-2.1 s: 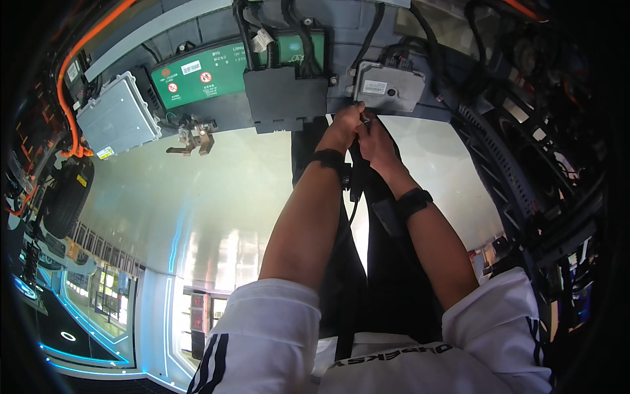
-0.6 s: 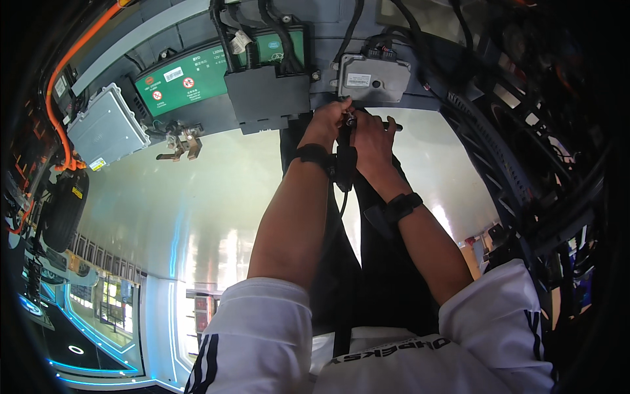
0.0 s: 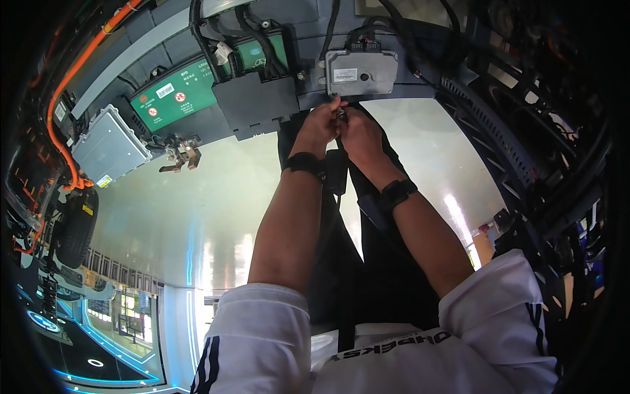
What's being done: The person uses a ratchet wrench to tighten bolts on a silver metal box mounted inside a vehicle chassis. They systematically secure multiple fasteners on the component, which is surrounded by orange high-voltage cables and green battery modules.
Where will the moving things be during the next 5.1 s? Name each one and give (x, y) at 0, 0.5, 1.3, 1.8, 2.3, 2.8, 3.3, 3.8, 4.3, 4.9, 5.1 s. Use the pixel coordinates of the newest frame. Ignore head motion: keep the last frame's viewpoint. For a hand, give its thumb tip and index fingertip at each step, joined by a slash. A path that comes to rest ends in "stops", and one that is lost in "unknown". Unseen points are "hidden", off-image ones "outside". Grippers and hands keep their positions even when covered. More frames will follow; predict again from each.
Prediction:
ratchet wrench with black handle: (346, 118) (343, 119) (347, 116) (344, 111) (350, 111) (350, 113) (354, 114) (369, 105) (345, 113) (338, 123) (341, 121)
right hand: (343, 120)/(345, 113) (337, 120)/(336, 119) (336, 115)/(344, 111) (335, 112)/(342, 110) (338, 123)/(341, 118) (337, 115)/(343, 121) (348, 121)/(353, 115) (346, 115)/(352, 110) (331, 116)/(332, 114) stops

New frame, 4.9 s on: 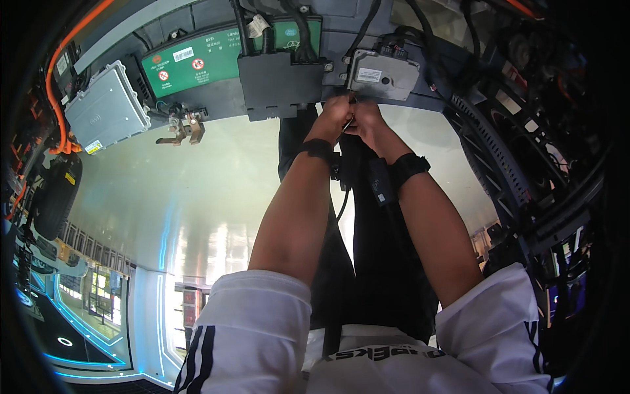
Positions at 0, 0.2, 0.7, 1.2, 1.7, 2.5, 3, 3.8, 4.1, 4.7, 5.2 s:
ratchet wrench with black handle: (349, 120) (351, 119) (354, 115) (379, 113) (348, 111) (352, 109) (353, 111) (352, 109) (368, 110) (355, 105) (356, 121)
left hand: (351, 91)/(354, 103) (349, 92)/(353, 104) (349, 94)/(357, 101) (346, 92)/(352, 96) (349, 88)/(353, 99) (347, 92)/(350, 101) (347, 93)/(349, 101) (356, 91)/(352, 101) (356, 92)/(355, 102) (349, 92)/(354, 98) (337, 114)/(336, 119)
right hand: (345, 107)/(342, 109) (344, 109)/(342, 109) (346, 108)/(350, 108) (353, 116)/(357, 102) (336, 106)/(344, 103) (340, 113)/(341, 107) (343, 115)/(350, 105) (347, 116)/(349, 110) (360, 112)/(357, 105) (346, 106)/(355, 111) (346, 125)/(354, 133)

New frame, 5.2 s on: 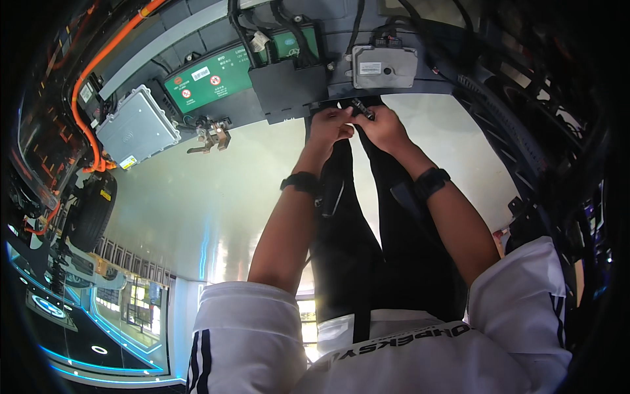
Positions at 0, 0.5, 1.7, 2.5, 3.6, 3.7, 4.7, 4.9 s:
ratchet wrench with black handle: (365, 112) (364, 139) (388, 96) (371, 76) (368, 69) (371, 69) (393, 74) (373, 78)
left hand: (347, 108)/(348, 113) (342, 112)/(349, 126) (359, 64)/(368, 66) (356, 54)/(351, 57) (357, 49)/(365, 57) (355, 49)/(364, 57) (367, 64)/(365, 62) (371, 78)/(368, 67)
right hand: (356, 117)/(366, 124) (359, 135)/(369, 154) (364, 90)/(373, 90) (361, 75)/(365, 75) (358, 67)/(368, 65) (359, 68)/(371, 64) (363, 76)/(367, 58) (363, 77)/(366, 61)

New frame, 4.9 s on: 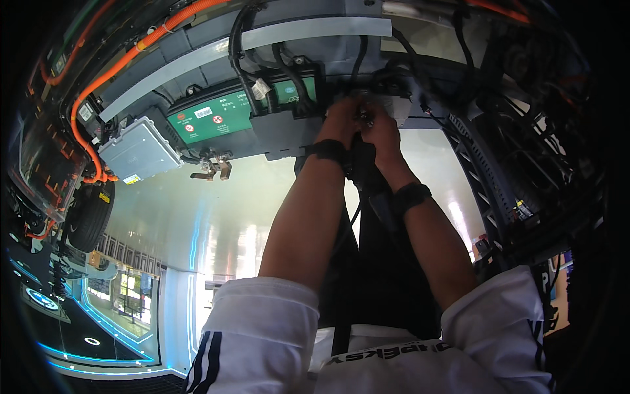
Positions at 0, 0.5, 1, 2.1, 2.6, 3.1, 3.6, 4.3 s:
ratchet wrench with black handle: (367, 118) (384, 117) (365, 120) (385, 108) (381, 109) (363, 113) (378, 102) (371, 113)
left hand: (366, 117)/(364, 103) (357, 115)/(357, 106) (360, 107)/(363, 104) (356, 119)/(361, 106) (356, 108)/(361, 106) (366, 103)/(364, 97) (361, 94)/(367, 93) (352, 94)/(360, 97)
right hand: (358, 120)/(362, 103) (368, 121)/(367, 104) (357, 125)/(357, 110) (364, 124)/(365, 109) (374, 115)/(373, 101) (361, 120)/(362, 106) (391, 98)/(392, 89) (362, 118)/(370, 108)

